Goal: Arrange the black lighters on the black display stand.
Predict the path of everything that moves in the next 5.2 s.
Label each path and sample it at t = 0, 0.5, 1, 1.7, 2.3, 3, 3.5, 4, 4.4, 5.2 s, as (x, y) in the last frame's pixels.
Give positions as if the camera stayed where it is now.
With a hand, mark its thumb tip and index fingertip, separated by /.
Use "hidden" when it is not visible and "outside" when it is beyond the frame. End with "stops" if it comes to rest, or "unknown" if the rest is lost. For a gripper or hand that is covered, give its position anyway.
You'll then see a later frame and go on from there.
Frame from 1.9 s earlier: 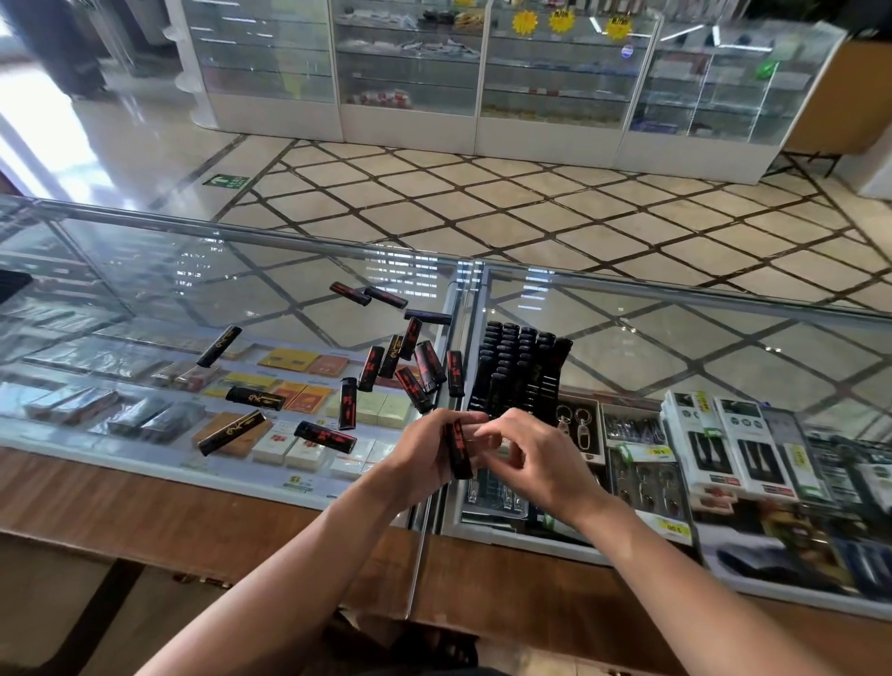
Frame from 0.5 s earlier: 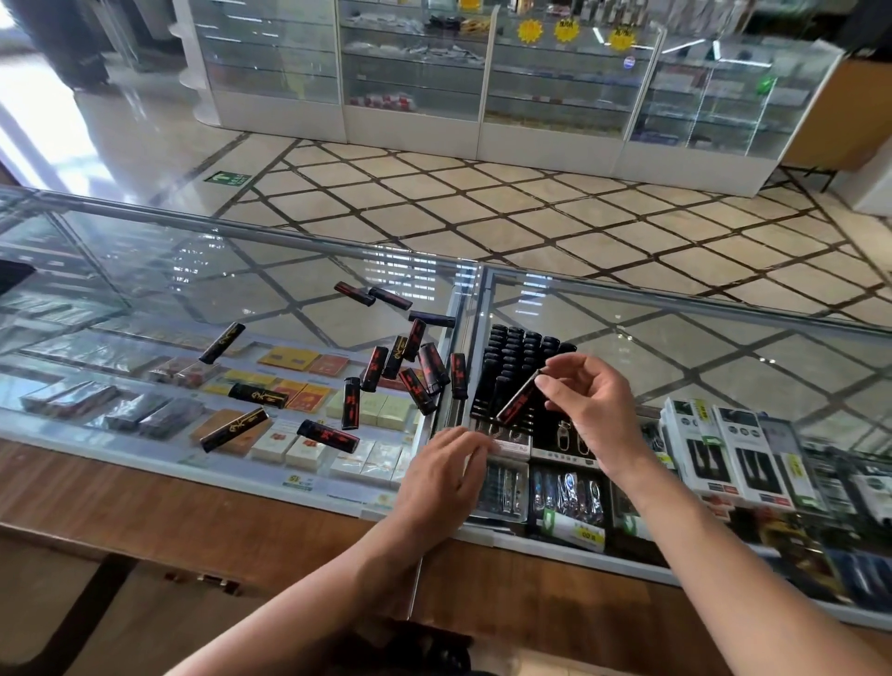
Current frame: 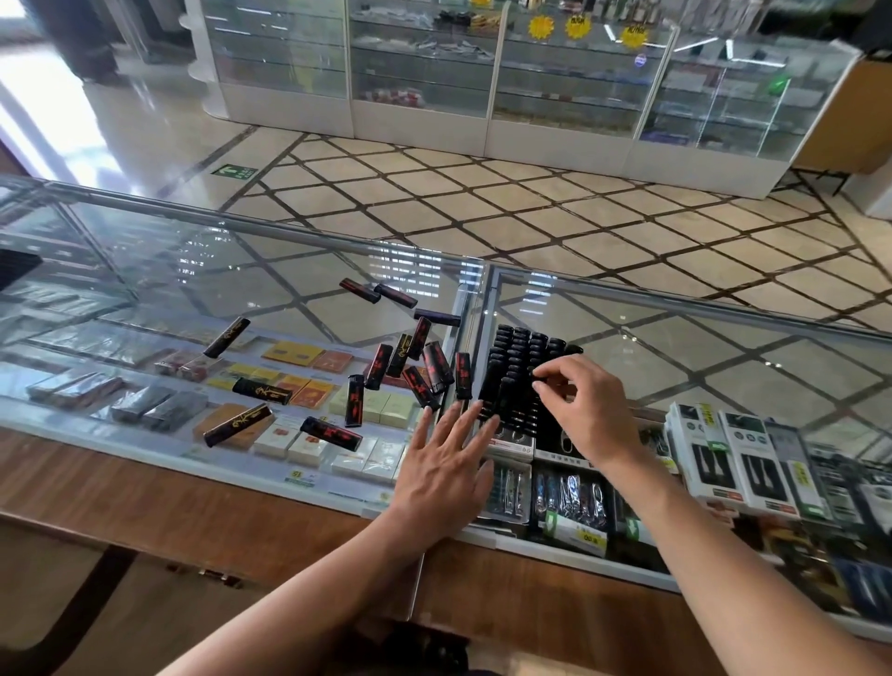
black lighter with gold print: (262, 390) (262, 390) (262, 390) (262, 390) (317, 382) (347, 402) stops
black lighter with red print: (354, 400) (354, 400) (354, 400) (354, 400) (354, 400) (369, 436) (350, 438) (336, 440) (358, 436) (373, 414)
black lighter with red print: (332, 433) (332, 433) (332, 433) (332, 433) (332, 433) (338, 467) (333, 467) (330, 469) (331, 468) (324, 473)
black lighter with gold print: (237, 425) (237, 425) (237, 425) (237, 425) hidden hidden hidden hidden (313, 458) (319, 454)
left hand: (492, 461)/(493, 409) (492, 460)/(492, 409) (492, 461)/(493, 410) (358, 429)/(361, 387) (330, 394)/(312, 365) (365, 455)/(379, 411) (352, 478)/(353, 420) (346, 446)/(338, 392) (344, 453)/(338, 390) (365, 421)/(365, 407)
right hand: (536, 385)/(537, 373) (536, 393)/(536, 381) (542, 395)/(543, 377) (533, 434)/(534, 424) stops

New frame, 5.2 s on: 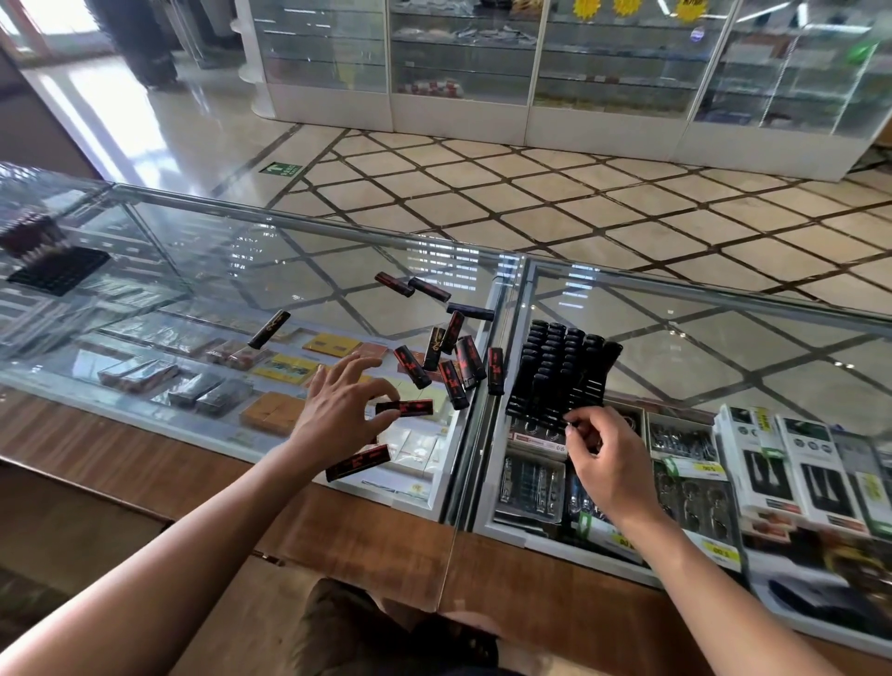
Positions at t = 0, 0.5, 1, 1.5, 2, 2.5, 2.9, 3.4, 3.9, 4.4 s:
black lighter with gold print: (376, 389) (378, 387) (378, 393) hidden hidden hidden (526, 444) (540, 453) (594, 415) (601, 420)
black lighter with red print: (404, 408) (365, 416) (382, 402) (398, 388) (437, 405) (478, 424) (514, 440) (513, 443) (479, 421) (493, 422)
black lighter with red print: (357, 463) (365, 460) hidden hidden hidden hidden (494, 440) (494, 441) (466, 414) (480, 418)
left hand: (397, 414)/(397, 401) (375, 459)/(384, 381) (361, 429)/(375, 391) (410, 399)/(406, 392) (544, 432)/(545, 454) (549, 459)/(556, 468) (528, 464)/(548, 442) (531, 465)/(546, 448) (513, 431)/(498, 391) (518, 446)/(511, 403)
right hand: (572, 433)/(570, 422) (572, 432)/(568, 423) (571, 432)/(568, 423) (572, 432)/(568, 421) (485, 520)/(516, 389) (503, 489)/(513, 407) (521, 496)/(539, 410) (527, 496)/(540, 408) (581, 446)/(602, 381) (605, 409)/(605, 429)

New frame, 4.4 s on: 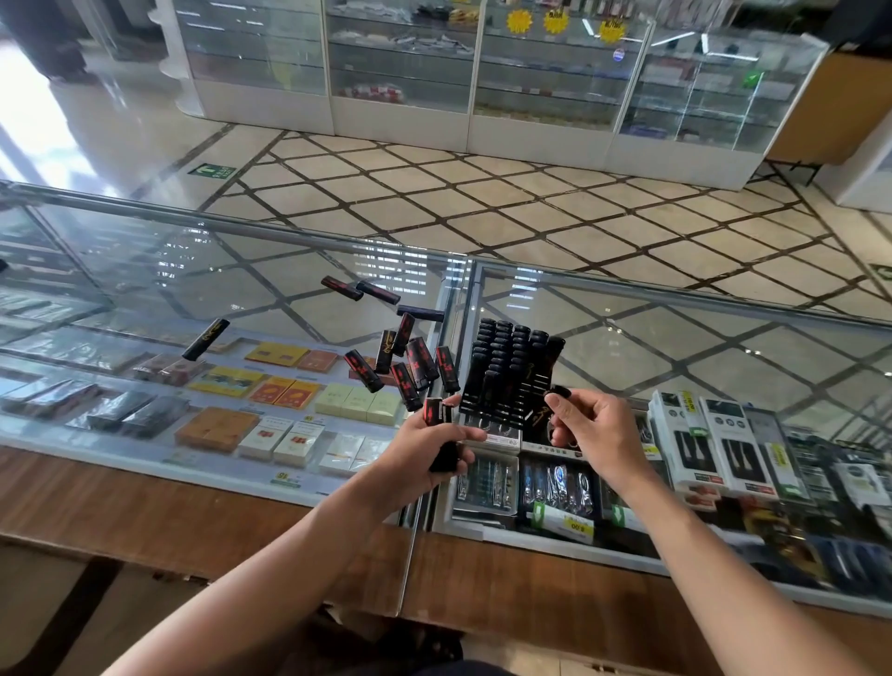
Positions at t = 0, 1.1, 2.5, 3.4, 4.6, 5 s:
black lighter with gold print: (548, 410) (552, 385) (545, 369) hidden hidden hidden
black lighter with red print: (446, 420) (447, 420) (446, 420) (469, 438) (483, 426) (502, 424)
black lighter with red print: (433, 417) (433, 417) (431, 417) (450, 437) (432, 429) (442, 430)
left hand: (471, 442)/(463, 400) (471, 442)/(468, 407) (470, 438)/(469, 409) (488, 451)/(499, 436) (471, 433)/(475, 435) (480, 437)/(489, 433)
right hand: (551, 399)/(551, 419) (549, 379)/(549, 371) (548, 366)/(553, 356) (500, 405)/(494, 395) (495, 449)/(500, 439) (502, 448)/(507, 428)

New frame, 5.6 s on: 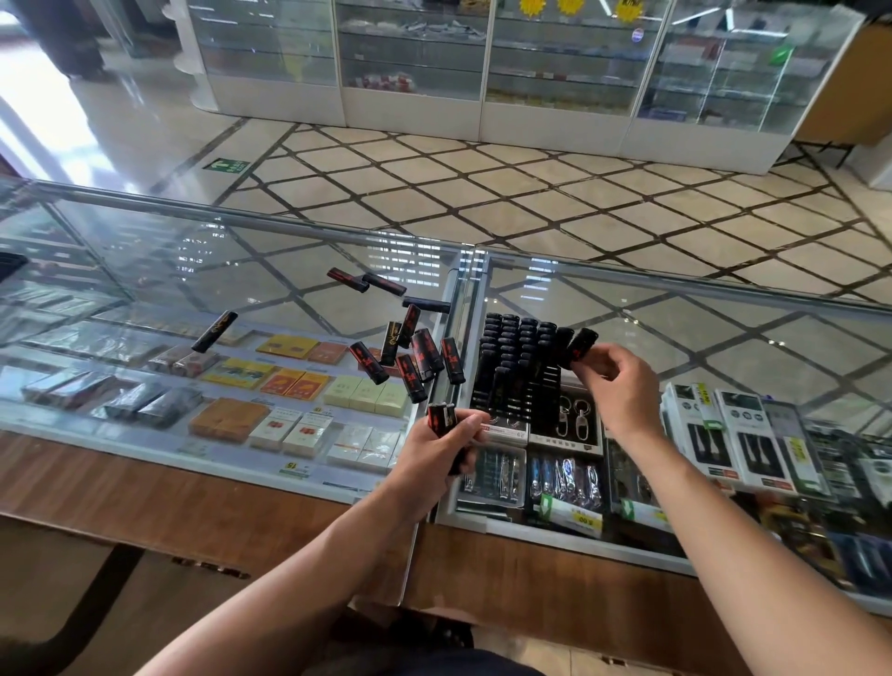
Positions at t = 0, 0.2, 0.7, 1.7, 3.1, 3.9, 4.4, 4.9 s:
black lighter with red print: (443, 421) (443, 421) (444, 421) (444, 420) (472, 420) (496, 442) stops
left hand: (479, 423)/(489, 426) (477, 424)/(487, 424) (480, 422)/(488, 425) (480, 424)/(489, 425) (501, 453)/(496, 449) (489, 439)/(490, 438) (488, 436)/(482, 440) (486, 434)/(482, 437)
right hand: (572, 366)/(579, 354) (563, 364)/(572, 350) (558, 364)/(568, 354) (563, 367)/(568, 358) (486, 400)/(483, 399) (509, 464)/(512, 454) (490, 465)/(506, 440) (498, 454)/(492, 440)

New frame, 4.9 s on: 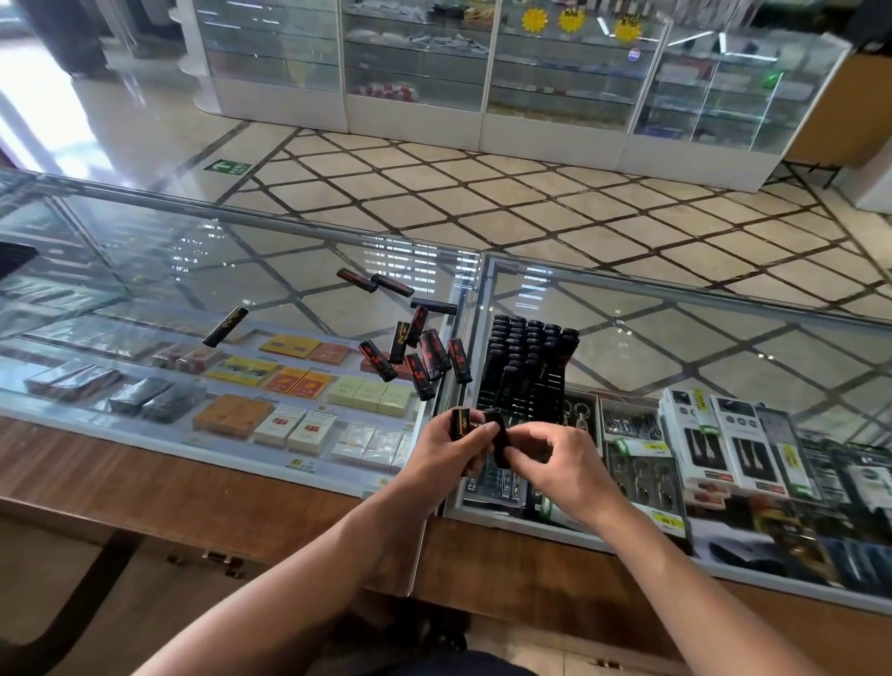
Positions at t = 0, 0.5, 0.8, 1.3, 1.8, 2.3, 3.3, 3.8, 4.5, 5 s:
black lighter with red print: (499, 439) (524, 418) (573, 363) (572, 358) (566, 359) hidden hidden hidden hidden hidden
black lighter with gold print: (460, 431) (460, 435) (464, 447) (461, 440) (462, 439) (462, 438) (500, 433) (512, 420) (513, 406) (522, 398)
left hand: (495, 431)/(491, 434) (486, 413)/(496, 428) (474, 407)/(495, 429) (462, 400)/(495, 428) (464, 398)/(496, 427) (457, 395)/(496, 427) (479, 410)/(485, 424) (479, 415)/(494, 434) (506, 431)/(502, 424) (497, 426)/(498, 406)
right hand: (506, 450)/(501, 436) (527, 434)/(532, 425) (572, 382)/(578, 375) (569, 369)/(577, 357) (568, 369)/(572, 361) (567, 382)/(579, 387) (526, 432)/(512, 422) (541, 404)/(531, 392) (516, 419)/(521, 409) (528, 409)/(530, 411)

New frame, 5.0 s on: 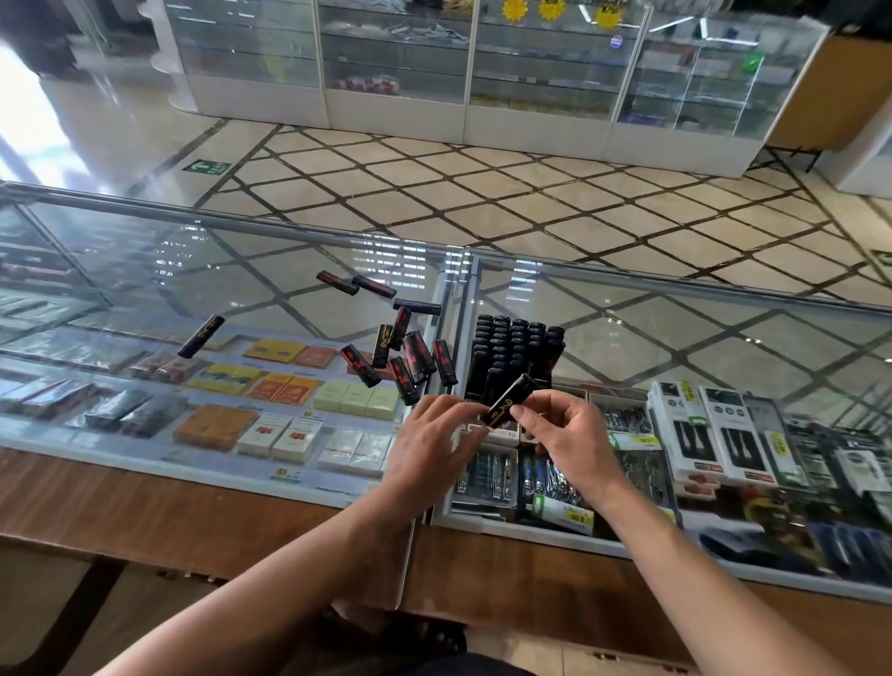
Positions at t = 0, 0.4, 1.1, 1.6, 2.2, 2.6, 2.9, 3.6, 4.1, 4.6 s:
black lighter with gold print: (507, 400) (551, 367) (550, 356) (550, 358) hidden hidden hidden hidden hidden hidden
bunch of black lighters: (411, 368) (411, 368) (411, 368) (411, 368) (411, 368) (417, 377) (427, 385) (446, 388) (459, 417) (461, 429)
left hand: (483, 429)/(483, 409) (475, 446)/(484, 407) (474, 446)/(482, 406) (475, 446)/(483, 407) (461, 426)/(475, 407) (407, 381)/(428, 337) (404, 375)/(430, 352) (431, 382)/(445, 365) (480, 420)/(482, 412) (475, 425)/(478, 417)
right hand: (513, 412)/(515, 413) (554, 379)/(557, 374) (540, 374)/(544, 363) (538, 377)/(543, 370) (521, 416)/(530, 415) stops

